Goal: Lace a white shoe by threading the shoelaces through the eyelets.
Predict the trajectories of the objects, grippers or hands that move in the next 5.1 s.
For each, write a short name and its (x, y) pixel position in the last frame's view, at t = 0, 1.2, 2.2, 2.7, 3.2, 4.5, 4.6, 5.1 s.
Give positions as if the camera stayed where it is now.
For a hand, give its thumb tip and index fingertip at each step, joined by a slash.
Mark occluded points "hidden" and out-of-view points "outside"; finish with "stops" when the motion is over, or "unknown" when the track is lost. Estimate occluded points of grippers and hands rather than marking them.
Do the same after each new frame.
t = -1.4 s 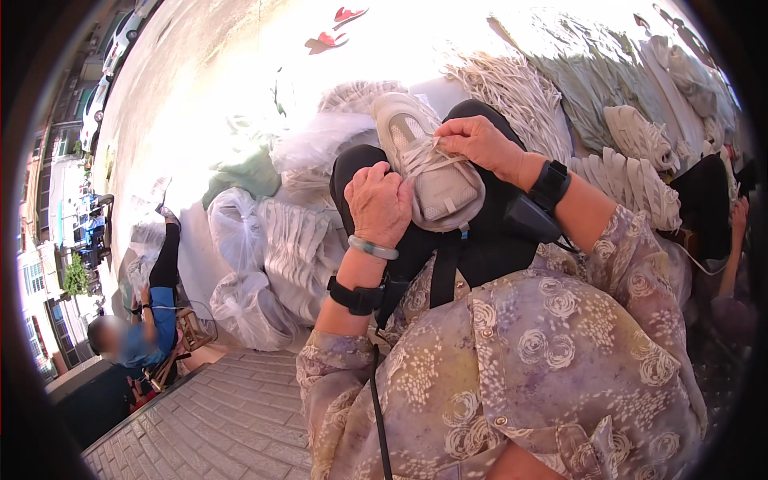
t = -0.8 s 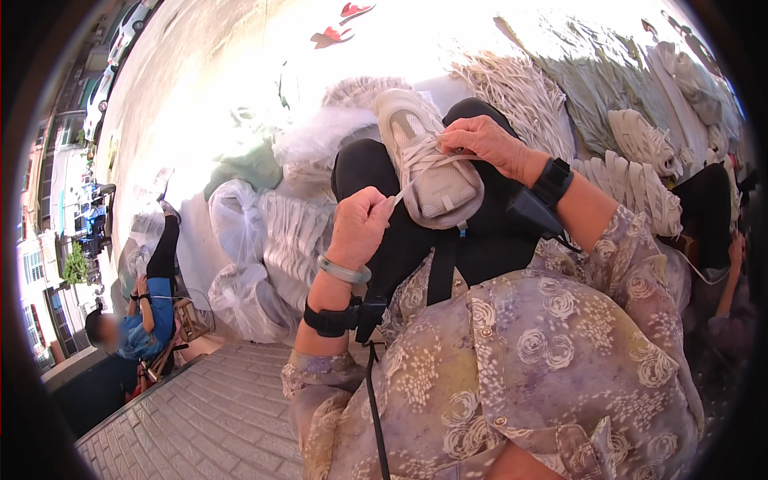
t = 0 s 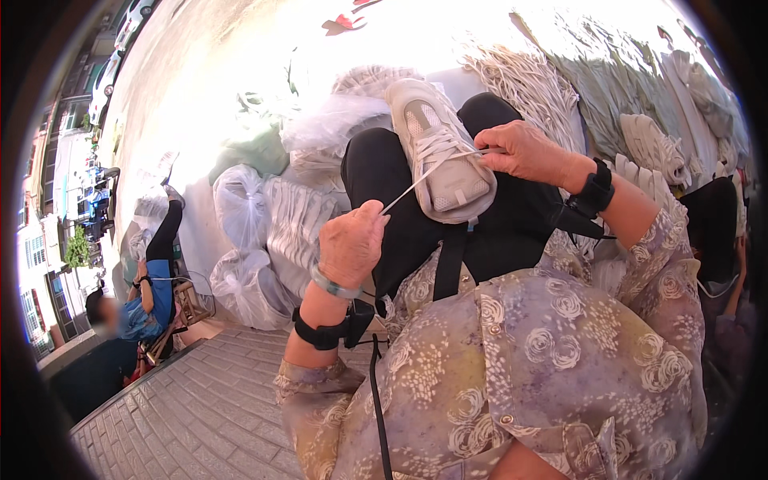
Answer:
left hand: (378, 214)/(377, 216) (340, 248)/(343, 260) (390, 164)/(394, 162) (397, 159)/(400, 157) (400, 161)/(398, 165) (402, 160)/(396, 156) (402, 157)/(397, 153) (422, 162)/(399, 154)
right hand: (487, 153)/(482, 147) (582, 166)/(584, 180) (465, 114)/(463, 121) (472, 121)/(474, 128) (473, 131)/(476, 129) (473, 142)/(484, 141) (476, 140)/(484, 141) (482, 136)/(488, 138)

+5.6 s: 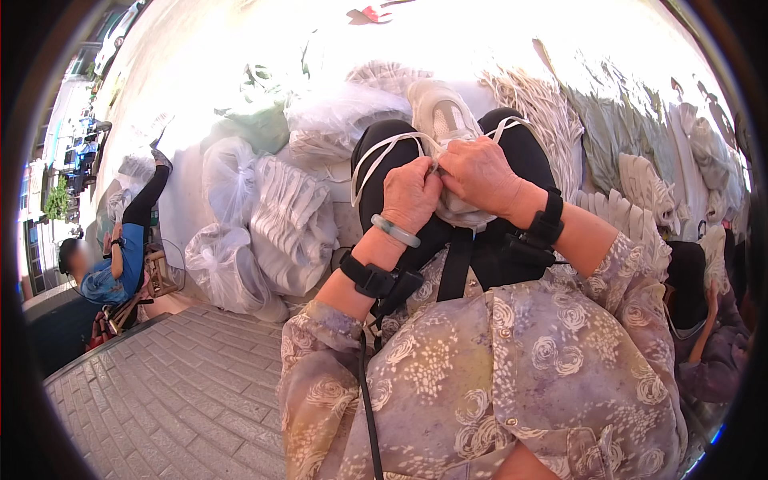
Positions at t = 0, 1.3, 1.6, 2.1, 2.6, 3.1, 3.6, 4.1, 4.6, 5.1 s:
white sneaker: (446, 138) (460, 137) (460, 152) stops
white shoelace: (432, 146) (457, 143) (465, 146) (462, 146) (470, 146) (463, 146) (468, 142) (456, 142) (467, 143) (453, 142)
left hand: (436, 174)/(434, 170) (508, 187)/(505, 189) (452, 165)/(450, 163) (444, 174)/(442, 170) (443, 173)/(445, 167) (444, 170)/(442, 167) (454, 166)/(457, 158) (452, 169)/(450, 163) (444, 161)/(444, 155) (441, 166)/(441, 161)
right hand: (448, 173)/(451, 169) (524, 194)/(534, 197) (492, 186)/(501, 178) (486, 184)/(497, 175) (485, 184)/(496, 175) (485, 185)/(498, 175) (487, 172)/(491, 164) (471, 165)/(469, 162) (503, 157)/(504, 157) (476, 167)/(470, 164)

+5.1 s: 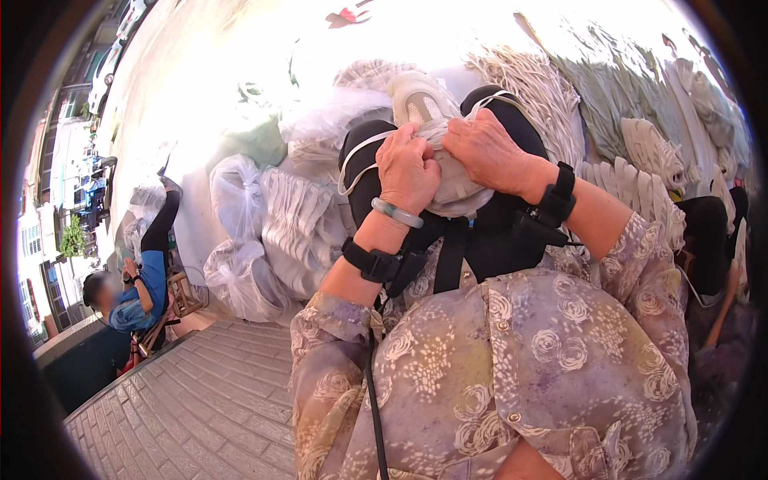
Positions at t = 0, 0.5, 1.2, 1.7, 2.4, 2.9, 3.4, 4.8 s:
white shoelace: (434, 132) (449, 139) (442, 139) (436, 142) (440, 141) (444, 142) (440, 141) (438, 140)
left hand: (427, 158)/(426, 153) (429, 145)/(425, 137) (380, 126)/(380, 119) (374, 134)/(377, 130) (416, 171)/(418, 157) (430, 167)/(421, 160) (426, 173)/(419, 164) (411, 142)/(414, 125)
right hand: (462, 154)/(455, 152) (521, 136)/(516, 134) (479, 148)/(490, 147) (654, 137)/(659, 144) (589, 164)/(595, 156) (508, 148)/(515, 127) (478, 142)/(488, 142) (486, 155)/(486, 153)

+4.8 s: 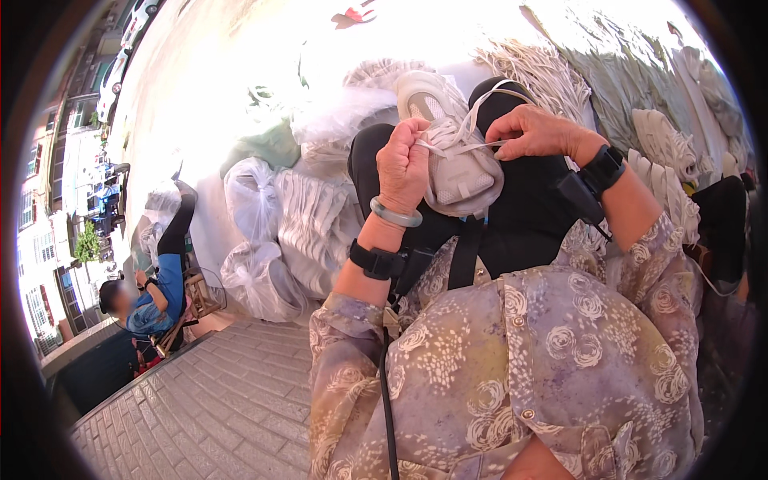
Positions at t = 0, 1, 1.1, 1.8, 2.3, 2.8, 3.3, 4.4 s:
white sneaker: (449, 144) (452, 142) (453, 142) (456, 140) (456, 136) (447, 123) (464, 138) (455, 139)
white shoelace: (449, 138) (455, 135) (456, 135) (466, 131) (468, 132) (469, 121) (452, 139) (452, 138)
left hand: (422, 141)/(425, 123) (432, 155)/(426, 129) (432, 154)/(426, 128) (453, 149)/(450, 142) (462, 148)/(457, 145) (466, 139)/(459, 132) (303, 272)/(299, 268) (382, 198)/(379, 205)
right hand: (497, 151)/(498, 149) (514, 135)/(505, 132) (519, 135)/(509, 131) (489, 169)/(492, 129) (486, 149)/(481, 142) (478, 145)/(469, 142) (492, 155)/(481, 131) (488, 132)/(482, 129)

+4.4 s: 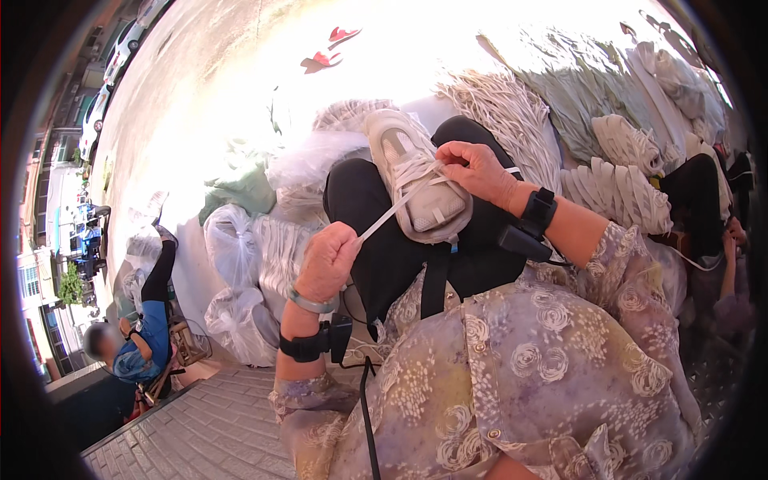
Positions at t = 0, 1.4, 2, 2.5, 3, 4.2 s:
white shoelace: (415, 174) (430, 162) (452, 162) (460, 177) (420, 167) (409, 173)
left hand: (354, 238)/(352, 244) (371, 182)/(381, 183) (387, 201)/(391, 207) (389, 213)/(391, 218) (413, 209)/(409, 196) (413, 200)/(411, 193)
right hand: (449, 165)/(443, 163) outside unknown

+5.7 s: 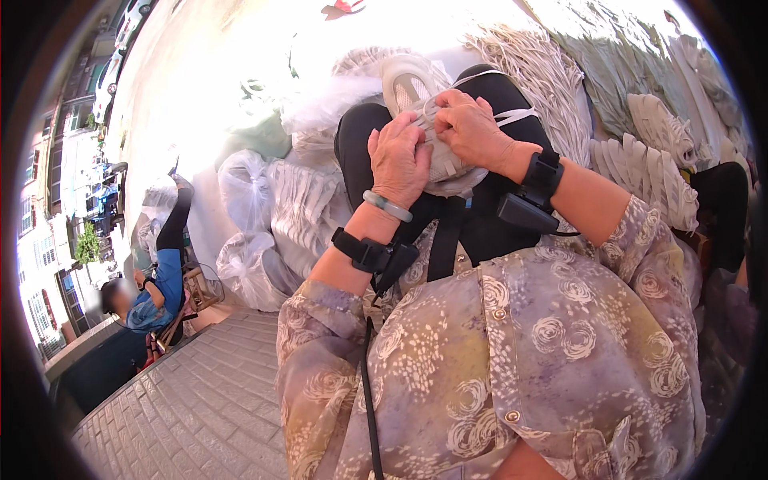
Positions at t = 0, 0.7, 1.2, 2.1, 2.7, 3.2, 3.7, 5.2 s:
white sneaker: (428, 124) (430, 122) (443, 122) (447, 125) (444, 127) (440, 128) (440, 128) (429, 127)
white shoelace: (427, 118) (425, 115) (444, 118) (441, 116) (441, 124) (436, 124) stops
left hand: (426, 147)/(422, 139) (422, 140)/(416, 136) (341, 159)/(338, 163) (410, 143)/(414, 139) (237, 244)/(239, 245) (252, 258)/(251, 256) (210, 256)/(214, 258) (439, 157)/(445, 135)
right hand: (446, 132)/(444, 134) (445, 140)/(452, 136) (519, 45)/(518, 41) (519, 21)/(505, 24) (482, 130)/(472, 113) (580, 86)/(576, 78) (683, 48)/(680, 43) (465, 120)/(467, 118)

